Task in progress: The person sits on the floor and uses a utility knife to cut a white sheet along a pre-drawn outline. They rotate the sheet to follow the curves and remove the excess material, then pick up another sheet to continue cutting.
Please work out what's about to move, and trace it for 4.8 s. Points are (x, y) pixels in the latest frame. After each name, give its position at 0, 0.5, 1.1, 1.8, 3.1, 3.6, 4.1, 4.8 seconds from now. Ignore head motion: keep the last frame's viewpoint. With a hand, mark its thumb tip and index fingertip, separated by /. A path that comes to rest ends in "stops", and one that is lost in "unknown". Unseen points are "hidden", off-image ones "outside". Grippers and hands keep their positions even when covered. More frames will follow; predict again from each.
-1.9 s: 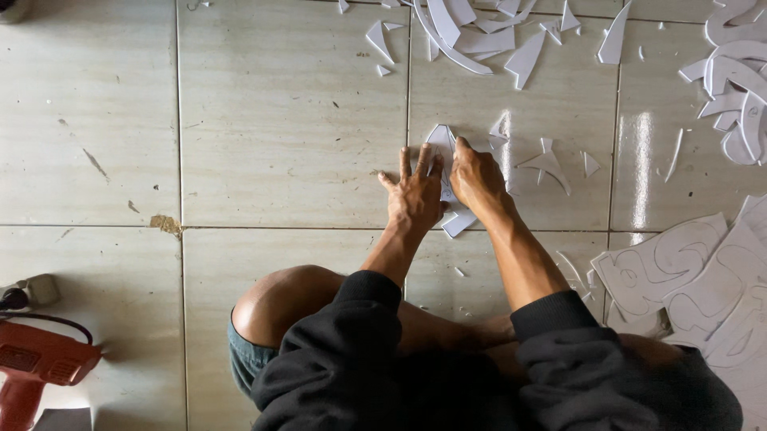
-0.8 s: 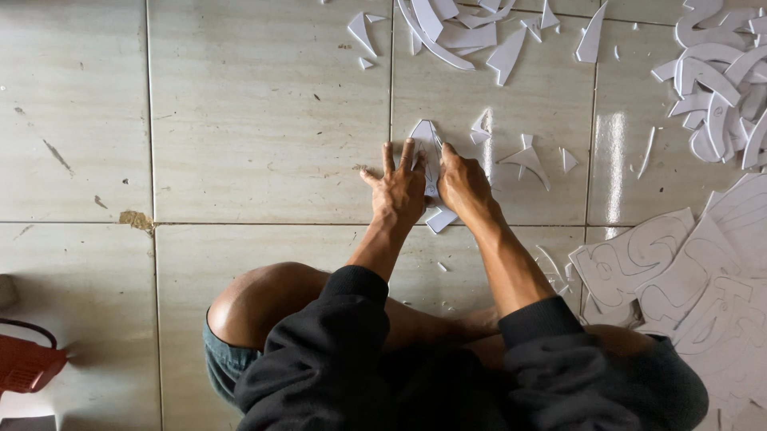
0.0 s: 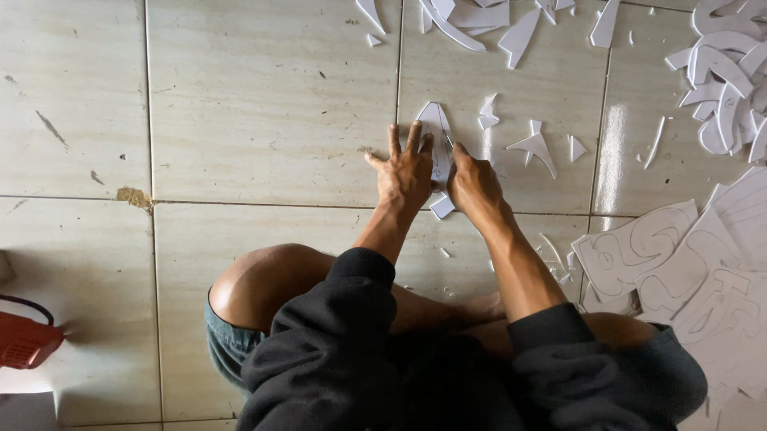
utility knife: (452, 142) (453, 156) (459, 171) (462, 186) (445, 111) (445, 113) (458, 157) (485, 157)
right hand: (460, 167)/(451, 161) (457, 182)/(452, 174) (462, 195)/(457, 181) (471, 209)/(465, 194) (448, 127)/(448, 126) (451, 132)/(450, 134) (462, 183)/(458, 181) (475, 169)/(478, 166)

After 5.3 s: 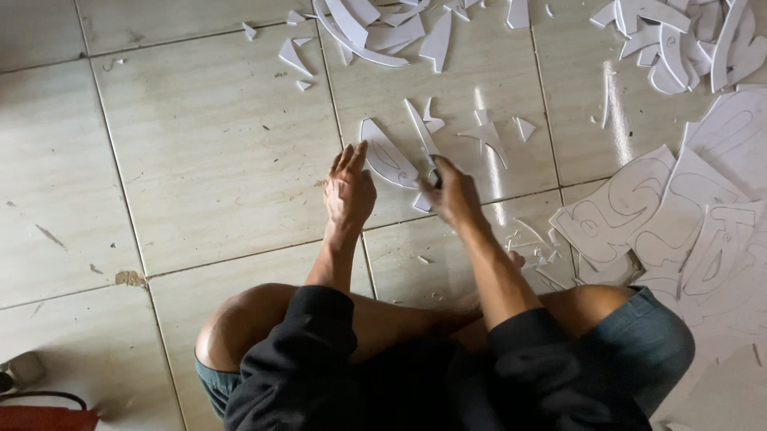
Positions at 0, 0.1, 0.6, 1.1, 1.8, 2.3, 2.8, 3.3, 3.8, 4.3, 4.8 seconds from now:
utility knife: (431, 165) (416, 180) (520, 110) (540, 167) (483, 234) (482, 207) (480, 232) (494, 206) outside outside (718, 224)
white curved letter cutout: (389, 159) (386, 159) (375, 185) (421, 180) (441, 229) (470, 260) (460, 243) (427, 213) (633, 31) (669, 3) (669, 3)
long narrow white offcut: (419, 129) (419, 129) (419, 129) (419, 129) (419, 129) (419, 129) (419, 129) (419, 129) (419, 129) (419, 129) (409, 76)
three-pointed white scrap: (487, 134) (487, 134) (487, 134) (487, 134) (487, 134) (487, 134) (487, 134) (487, 134) (487, 134) (487, 134) (448, 68)
left hand: (367, 177)/(367, 144) (362, 173)/(356, 140) (392, 207)/(400, 179) (422, 196)/(422, 180) (442, 225)/(455, 212) (469, 250)/(482, 246) (448, 233)/(464, 230) (438, 209)/(447, 199) (405, 177)/(398, 142) (485, 280)/(503, 252) (461, 115)/(470, 84)
right hand: (417, 180)/(424, 175) (405, 194)/(412, 178) (497, 126)/(498, 112) (543, 190)/(529, 159) (495, 233)/(477, 217) (504, 213)/(484, 196) (491, 227)/(474, 212) (474, 225)/(467, 212) (765, 96)/(756, 103) (733, 218)/(738, 204) (698, 199)/(694, 185)

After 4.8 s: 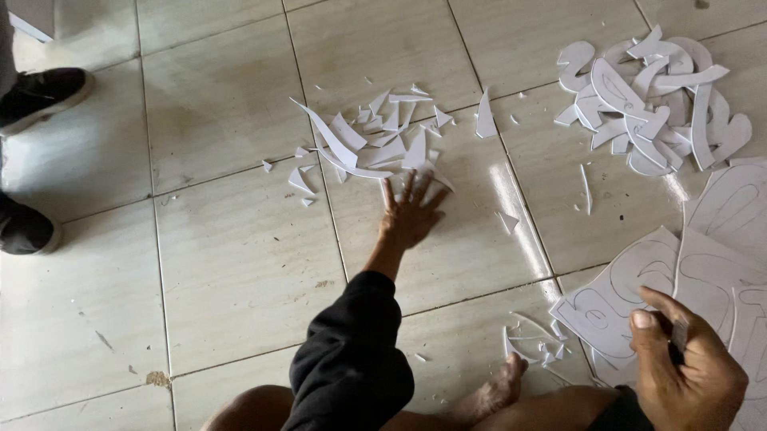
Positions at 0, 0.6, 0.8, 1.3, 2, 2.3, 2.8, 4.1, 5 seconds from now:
utility knife: (674, 335) outside (673, 389) (745, 395) (731, 362) outside outside outside (440, 386)
small white sheet with letter outline: outside outside outside outside outside outside outside outside (410, 318)
left hand: (445, 217)/(450, 190) (461, 384)/(474, 332) (462, 396)/(480, 341) (456, 391)/(475, 338) (457, 392)/(466, 345) (461, 395)/(469, 345) (460, 392)/(469, 344) (455, 395)/(468, 347) (361, 311)/(357, 274)
right hand: (645, 309)/(645, 292) (732, 343)/(736, 328) (654, 387)/(678, 373) (727, 390)/(762, 384) (705, 359)/(733, 345) (741, 375)/outside outside outside (482, 351)/(449, 344)

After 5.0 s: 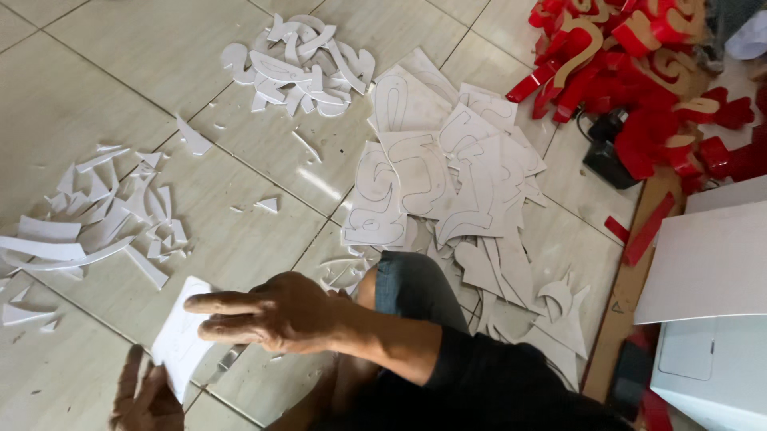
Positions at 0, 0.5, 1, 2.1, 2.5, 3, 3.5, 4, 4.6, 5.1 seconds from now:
utility knife: (228, 360) (239, 258) (217, 268) (215, 281) (214, 287) (202, 306) (214, 335) (210, 328) (197, 275) (205, 289)
small white sheet with letter outline: (186, 335) (183, 324) (171, 332) (168, 336) (168, 334) (164, 327) (167, 321) (159, 324) (159, 324) (145, 357)
left hand: (157, 372)/(137, 346) (136, 374)/(93, 375) (200, 349)/(161, 331) (205, 369)/(162, 338) (211, 367)/(167, 345) (201, 371)/(165, 345) (184, 375)/(158, 342) (195, 363)/(148, 342) (205, 353)/(168, 332) (192, 341)/(158, 313)
right hand: (250, 308)/(206, 324) (246, 273)/(230, 252) (234, 287)/(221, 264) (224, 296)/(213, 274) (222, 301)/(213, 279) (212, 317)/(201, 299) (219, 348)/(214, 337) (214, 337)/(211, 327) (203, 287)/(200, 268) (215, 302)/(207, 289)

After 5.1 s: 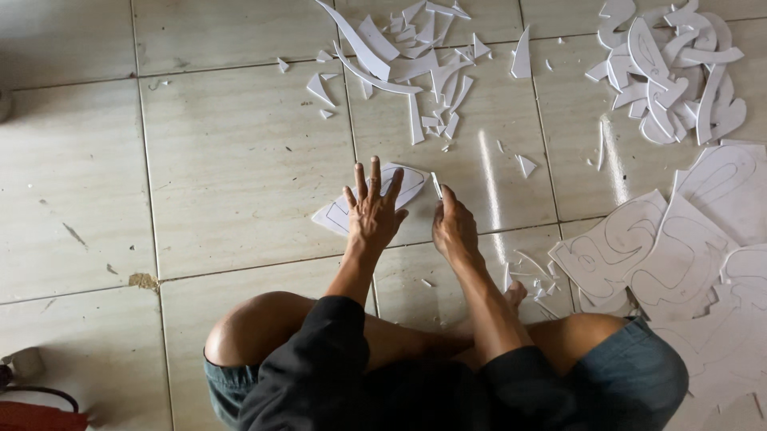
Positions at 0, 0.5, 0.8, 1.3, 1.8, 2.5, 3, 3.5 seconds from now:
utility knife: (437, 188) (426, 192) (426, 192) (426, 193) (426, 200) (429, 223) (426, 189) (426, 190)
small white sheet with letter outline: (373, 199) (368, 210) stops
right hand: (436, 204)/(436, 188) (432, 216)/(430, 195) (433, 216)/(428, 195) (434, 221)/(428, 200) (433, 226)/(428, 216) (434, 247)/(433, 229) (432, 213)/(429, 197) (432, 217)/(428, 207)

